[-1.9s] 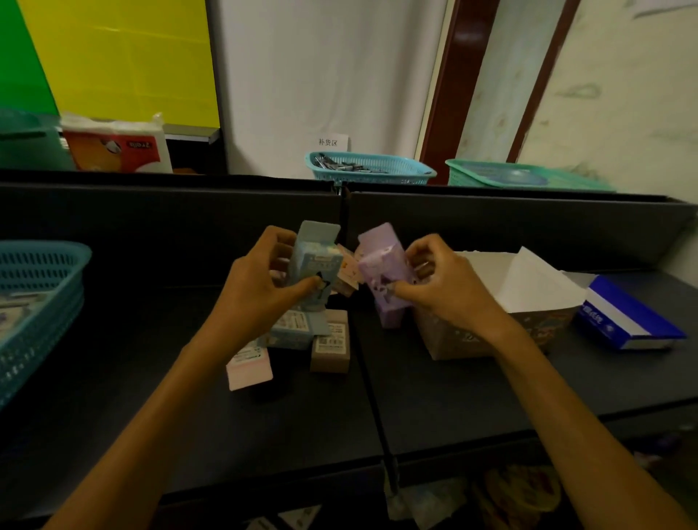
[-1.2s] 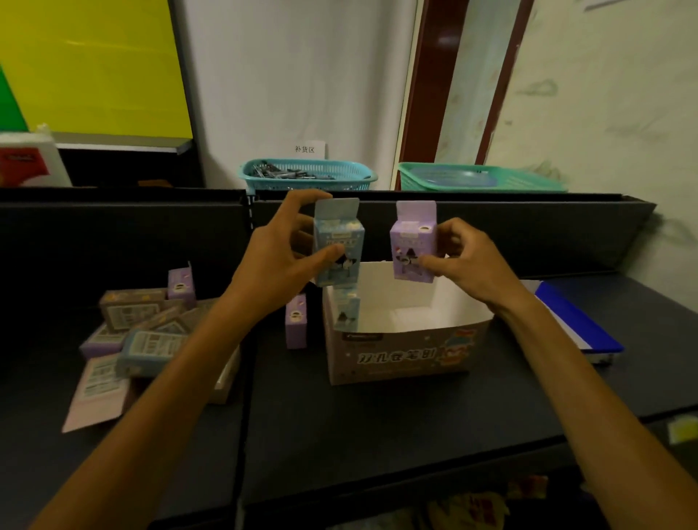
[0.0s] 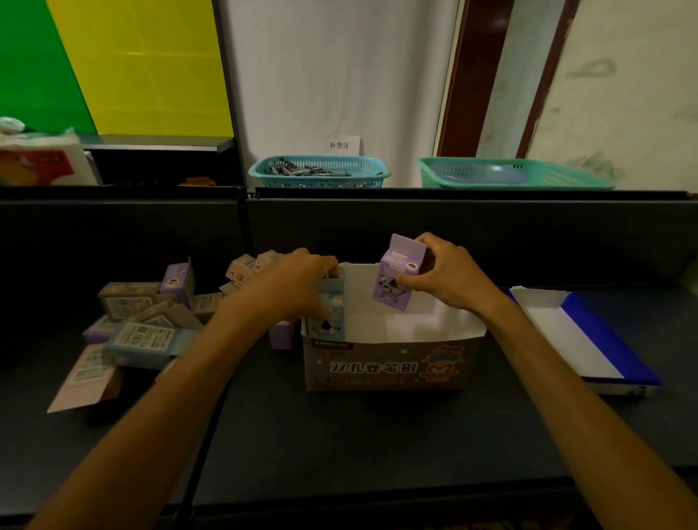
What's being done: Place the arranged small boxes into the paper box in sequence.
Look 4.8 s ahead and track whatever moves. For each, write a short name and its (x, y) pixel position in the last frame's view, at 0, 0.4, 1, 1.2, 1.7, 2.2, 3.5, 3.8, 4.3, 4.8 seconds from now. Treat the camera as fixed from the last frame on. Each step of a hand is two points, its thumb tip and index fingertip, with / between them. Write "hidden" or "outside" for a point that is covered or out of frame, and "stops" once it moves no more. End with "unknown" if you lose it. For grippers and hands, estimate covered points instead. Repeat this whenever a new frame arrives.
small purple box: (398, 274) (387, 275) (375, 272) (376, 273) (373, 273) (361, 289) (361, 296) stops
left hand: (330, 313)/(336, 276) (329, 311)/(337, 273) (330, 320)/(341, 290) (328, 317)/(338, 288) (326, 281)/(331, 244) (289, 293)/(294, 241) (250, 309)/(245, 265) (200, 313)/(196, 266) (164, 293)/(163, 246) (171, 297)/(179, 256)
right hand: (398, 280)/(405, 253) (386, 283)/(392, 253) (375, 278)/(380, 251) (376, 279)/(381, 251) (373, 282)/(376, 253) (362, 292)/(362, 259) (333, 275)/(330, 245) (279, 275)/(276, 238) (223, 292)/(237, 258) (272, 293)/(283, 264)

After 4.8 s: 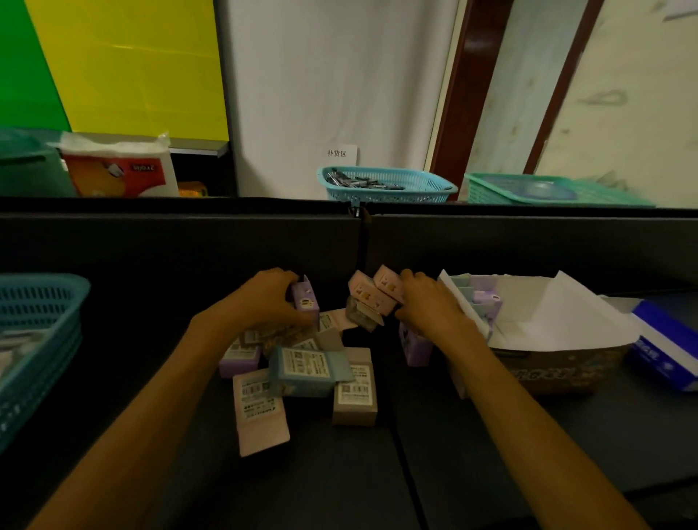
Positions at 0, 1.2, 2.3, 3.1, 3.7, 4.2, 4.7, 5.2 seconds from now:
small purple box: (304, 297) (328, 271) (538, 248) (511, 304) (501, 321) stops
small pink box: (389, 283) (413, 271) (569, 277) (562, 286) (556, 287) (523, 301) (520, 305) (519, 307)
left hand: (312, 318)/(300, 273) (339, 308)/(331, 244) (530, 257)/(531, 189) (510, 307)/(513, 271) (505, 314)/(500, 278) (493, 284)/(480, 241) (483, 284)/(472, 242) (470, 284)/(451, 242)
right hand: (400, 310)/(404, 280) (413, 281)/(422, 254) (571, 281)/(577, 253) (561, 291)/(562, 263) (553, 294)/(551, 263) (525, 303)/(513, 273) (514, 301)/(504, 268) (524, 288)/(510, 249)

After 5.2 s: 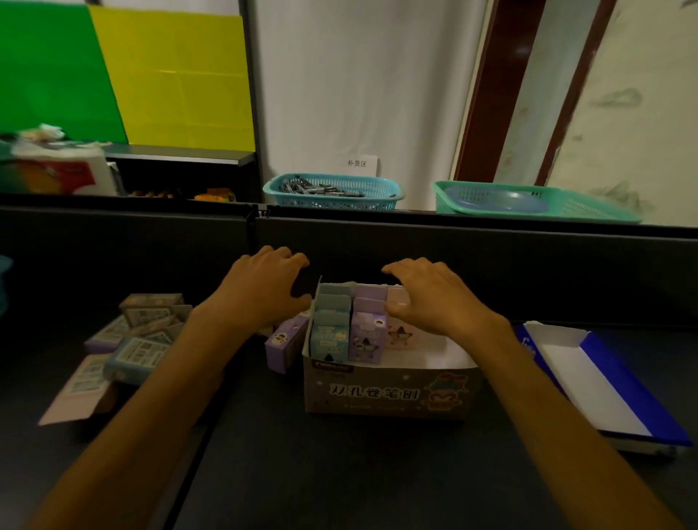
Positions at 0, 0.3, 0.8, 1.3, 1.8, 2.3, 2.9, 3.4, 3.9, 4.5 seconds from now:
small blue box: (138, 358) (138, 358) (138, 358) (138, 358) (151, 370) (159, 371) (144, 353) (120, 339) (121, 316) (262, 289)
small brown box: (188, 387) (188, 387) (188, 387) (188, 387) (188, 383) (220, 373) (222, 345) (219, 326) (238, 320) (377, 317)
left hand: (317, 291)/(312, 247) (258, 306)/(254, 259) (150, 316)/(152, 273) (132, 334)/(147, 294) (139, 395)/(166, 335) (146, 393)/(164, 341) (137, 377)/(153, 318) (131, 366)/(135, 312) (141, 329)/(134, 288) (264, 278)/(277, 239)
right hand: (380, 300)/(380, 258) (340, 296)/(340, 254) (221, 287)/(227, 252) (186, 338)/(199, 305) (138, 399)/(190, 343) (189, 389)/(225, 335) (189, 374)/(223, 324) (175, 349)/(212, 305) (210, 305)/(236, 289) (377, 289)/(378, 264)

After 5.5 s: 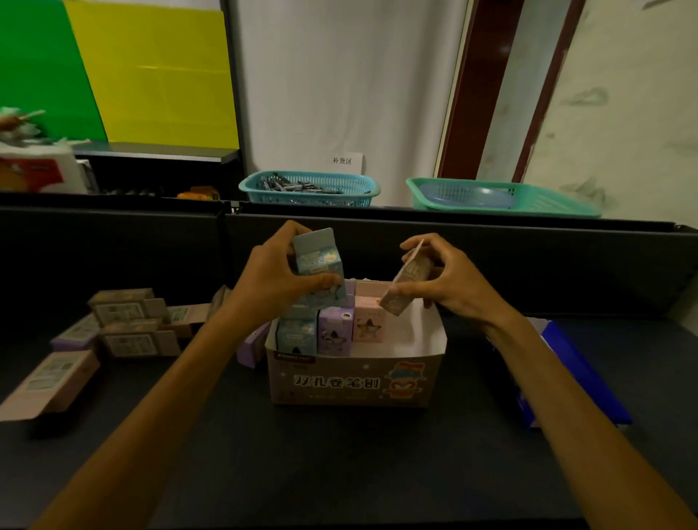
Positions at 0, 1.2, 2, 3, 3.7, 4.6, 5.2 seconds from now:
small blue box: (320, 268) (344, 259) (346, 265) (324, 282) (310, 331) (302, 339) (302, 339)
small brown box: (407, 280) (399, 282) (398, 304) (396, 312) stops
left hand: (337, 277)/(319, 241) (355, 269)/(349, 234) (357, 277)/(354, 240) (332, 291)/(333, 254) (313, 341)/(323, 304) (287, 298)/(282, 256) (152, 306)/(153, 260)
right hand: (391, 288)/(401, 248) (388, 288)/(386, 263) (399, 303)/(393, 275) (370, 288)/(370, 258) (366, 311)/(368, 284) (351, 308)/(351, 277) (245, 278)/(250, 243)

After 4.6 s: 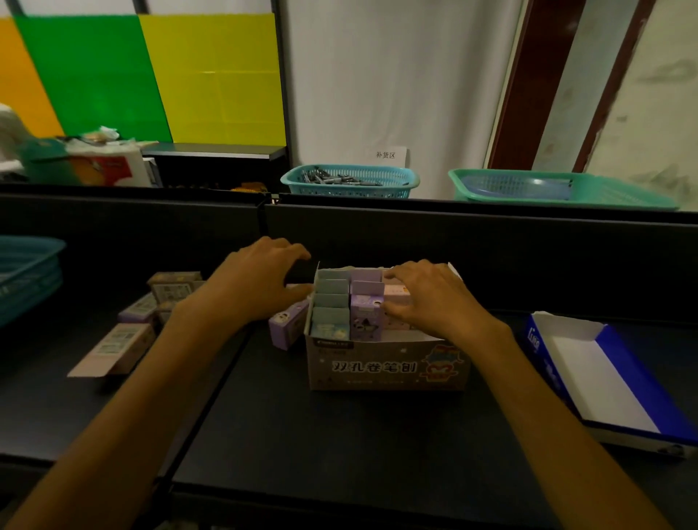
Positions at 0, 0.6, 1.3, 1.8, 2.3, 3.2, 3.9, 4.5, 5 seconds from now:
small brown box: (174, 286) (171, 285) (167, 285) (142, 281) (134, 270) (173, 241) (375, 256) (432, 303) (433, 310)
small brown box: (182, 317) (182, 317) (182, 317) (174, 321) (192, 303) (264, 266) (441, 260) (470, 237) (468, 232)
left hand: (316, 285)/(313, 244) (197, 287)/(199, 246) (165, 290)/(177, 259) (151, 297)/(145, 269) (145, 277)/(147, 240) (201, 239)/(205, 199) (385, 264)/(377, 226) (431, 304)/(435, 273) (435, 300)/(436, 261)
right hand: (379, 298)/(381, 268) (278, 264)/(285, 231) (196, 313)/(203, 289) (183, 320)/(188, 293) (203, 303)/(191, 283) (257, 274)/(269, 224) (442, 266)/(453, 233) (475, 237)/(490, 212) (474, 231)/(489, 205)

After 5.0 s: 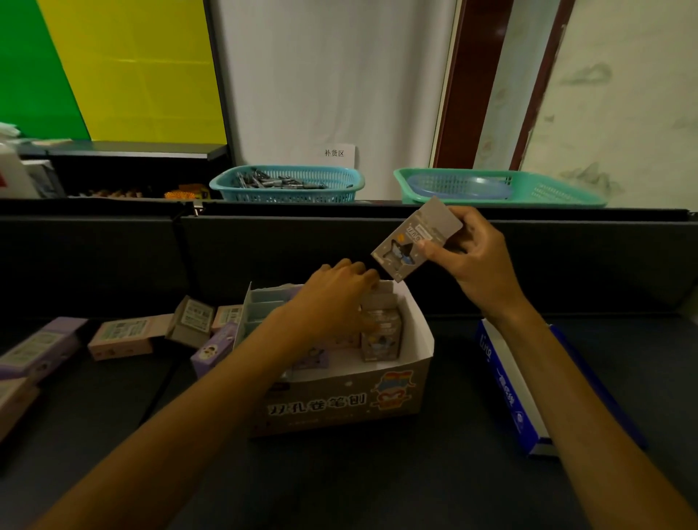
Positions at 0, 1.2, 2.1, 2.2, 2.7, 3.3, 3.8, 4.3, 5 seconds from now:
small brown box: (381, 330) hidden hidden hidden (355, 338) (355, 338) (355, 338) (355, 338) hidden
small brown box: (413, 240) (387, 335) (391, 344) stops
small pink box: (125, 337) (125, 337) (125, 337) (125, 337) (146, 334) (144, 361) (119, 330) (167, 273) (338, 271)
small purple box: (215, 350) (215, 350) (215, 350) (215, 350) (204, 366) (210, 359) (168, 322) (297, 245) (412, 245)
left hand: (383, 317)/(382, 272) (304, 308)/(297, 256) (103, 333)/(99, 281) (77, 338)/(79, 283) (102, 361)/(124, 310) (105, 387)/(129, 330) (80, 348)/(89, 326) (127, 291)/(132, 254) (341, 284)/(336, 232)
right hand: (418, 241)/(432, 212) (383, 340)/(374, 305) (193, 311)/(196, 267) (163, 312)/(170, 269) (162, 354)/(181, 335) (176, 361)/(201, 323) (125, 337)/(155, 289) (258, 252)/(283, 224) (408, 256)/(418, 219)

